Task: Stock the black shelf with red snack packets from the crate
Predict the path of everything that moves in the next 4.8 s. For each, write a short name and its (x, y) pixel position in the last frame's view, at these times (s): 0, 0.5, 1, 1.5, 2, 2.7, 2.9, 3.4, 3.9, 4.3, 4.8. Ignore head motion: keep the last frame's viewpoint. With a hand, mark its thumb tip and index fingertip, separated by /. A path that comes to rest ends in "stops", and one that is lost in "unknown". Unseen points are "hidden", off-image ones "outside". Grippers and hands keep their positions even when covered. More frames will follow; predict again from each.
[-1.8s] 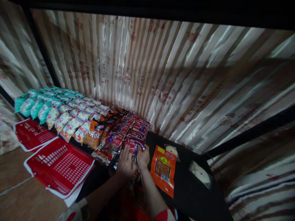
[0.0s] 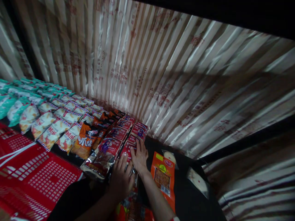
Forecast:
red and silver snack packet: (128, 162) (129, 164) (129, 163) (129, 162) (129, 162) (129, 163) (130, 163) (133, 172) (133, 177) (137, 185) (135, 185)
left hand: (132, 173)/(133, 161) (130, 174)/(134, 161) (130, 174)/(134, 160) (130, 173)/(133, 160) (131, 172)/(133, 160) (131, 175)/(134, 161) (131, 174)/(134, 161) (130, 177)/(131, 164) (131, 177)/(131, 164) (131, 177)/(132, 164) (126, 217)/(133, 201)
right hand: (133, 148)/(136, 140) (139, 141)/(137, 138) (138, 142)/(138, 138) (140, 137)/(139, 139) (141, 137)/(140, 137) (149, 139)/(149, 137) (152, 153)/(151, 150) (143, 186)/(145, 177) (138, 185)/(148, 173) (145, 191)/(147, 182) unknown

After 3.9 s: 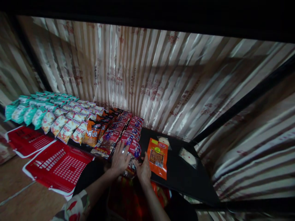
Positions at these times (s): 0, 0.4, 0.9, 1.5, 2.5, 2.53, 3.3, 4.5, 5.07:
red and silver snack packet: (131, 155) (134, 160) (132, 159) (128, 158) (124, 153) (124, 153) (125, 154) hidden (126, 144)
left hand: (129, 154)/(129, 146) (129, 155)/(129, 146) (126, 176)/(130, 167) (120, 173)/(119, 161) (115, 183)/(119, 171) (115, 183)/(119, 171) (115, 183)/(119, 172) (114, 181)/(119, 169) (114, 181)/(118, 169)
right hand: (135, 160)/(143, 152) (140, 162)/(143, 158) unknown

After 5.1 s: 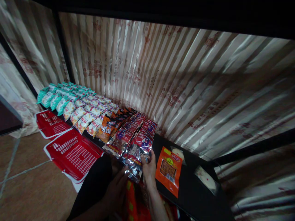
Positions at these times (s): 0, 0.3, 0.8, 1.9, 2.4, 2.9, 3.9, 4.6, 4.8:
left hand: (123, 184)/(129, 173) (124, 185)/(129, 173) (124, 185)/(129, 173) (111, 143)/(117, 140) (114, 139)/(118, 136) (118, 145)/(122, 140) (113, 146)/(114, 140) (110, 146)/(113, 142) (112, 142)/(115, 140)
right hand: (143, 155)/(151, 149) (144, 153)/(152, 148) (142, 153)/(143, 150) (124, 143)/(123, 141) (129, 140)/(129, 135) (119, 150)/(125, 134) (126, 141)/(124, 139) (125, 138)/(123, 137) (126, 138)/(123, 136)

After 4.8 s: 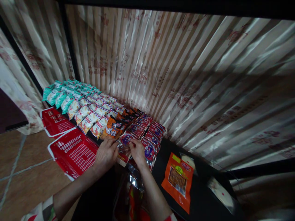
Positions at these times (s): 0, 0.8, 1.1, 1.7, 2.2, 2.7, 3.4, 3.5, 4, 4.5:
red and silver snack packet: (124, 145) (128, 144) (135, 142) (167, 148) (181, 156) (182, 139) (172, 132) (172, 132) (167, 133) (163, 133)
left hand: (117, 147)/(120, 144) (122, 142)/(124, 138) (130, 143)/(132, 138) (150, 154)/(156, 150) (167, 162)/(174, 157) (164, 164)/(164, 152) (160, 162)/(160, 150) stops
right hand: (131, 142)/(128, 140) (134, 138)/(132, 137) (142, 137)/(141, 135) (175, 145)/(182, 144) (184, 159)/(183, 158) (182, 143)/(183, 144) (173, 134)/(174, 135) (172, 134)/(173, 135) (169, 135)/(169, 135) (166, 136)/(166, 136)

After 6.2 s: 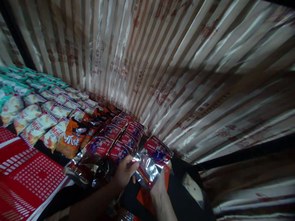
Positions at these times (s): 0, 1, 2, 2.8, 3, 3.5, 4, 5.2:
red and silver snack packet: (152, 161) (156, 133) (144, 131) (135, 131) stops
left hand: (139, 163)/(135, 167) (132, 170)/(135, 154) (131, 170)/(135, 154) (132, 169)/(134, 154) stops
right hand: (159, 156)/(149, 157) (158, 136)/(160, 137) (146, 132)/(148, 134) (139, 132)/(139, 136) (140, 132)/(140, 134) (141, 132)/(142, 134) (142, 132)/(143, 134) (138, 137)/(139, 139)

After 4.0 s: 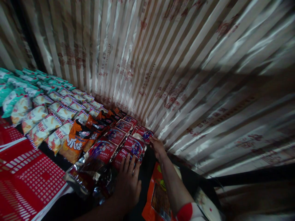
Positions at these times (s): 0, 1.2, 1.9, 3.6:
left hand: (137, 180)/(140, 162) (137, 179)/(140, 162) (137, 178)/(140, 162) (135, 170)/(138, 157)
right hand: (148, 138)/(149, 140) (144, 143)/(145, 146) (144, 143)/(145, 141) (146, 134)/(147, 133)

